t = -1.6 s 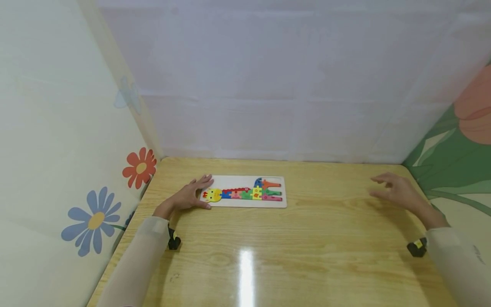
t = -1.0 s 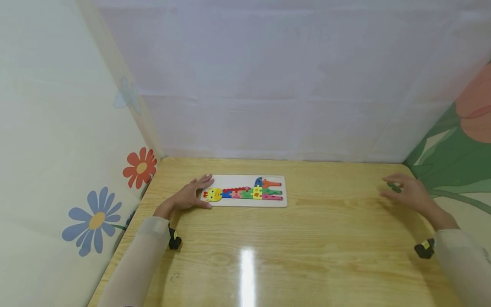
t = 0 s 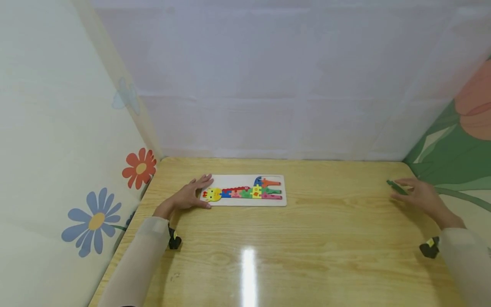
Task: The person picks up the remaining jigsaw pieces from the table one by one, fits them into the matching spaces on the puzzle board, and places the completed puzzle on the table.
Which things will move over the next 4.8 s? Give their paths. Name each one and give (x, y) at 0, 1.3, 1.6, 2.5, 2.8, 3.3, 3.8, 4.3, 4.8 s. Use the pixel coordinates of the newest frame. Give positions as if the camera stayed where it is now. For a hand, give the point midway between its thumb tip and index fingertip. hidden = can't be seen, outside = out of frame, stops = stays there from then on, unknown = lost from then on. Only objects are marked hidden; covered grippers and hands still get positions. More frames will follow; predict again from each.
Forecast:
dark green puzzle piece: (397, 188) (397, 188) (394, 188) (385, 190) (382, 190) (380, 190) (375, 189) (371, 186) (365, 184)
right hand: (384, 188) (382, 190) (382, 189) (376, 190) (373, 191) (372, 192) (366, 192) (362, 189) (356, 186)

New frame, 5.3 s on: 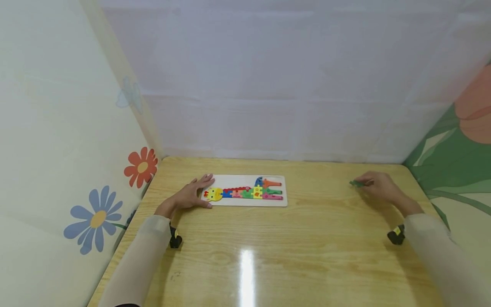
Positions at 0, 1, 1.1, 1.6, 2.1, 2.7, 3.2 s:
dark green puzzle piece: (358, 182) (336, 177) (333, 178) (326, 177) (317, 177) (307, 177) (297, 177)
right hand: (350, 185) (327, 181) (325, 180) (316, 179) (307, 179) (297, 179) (289, 179)

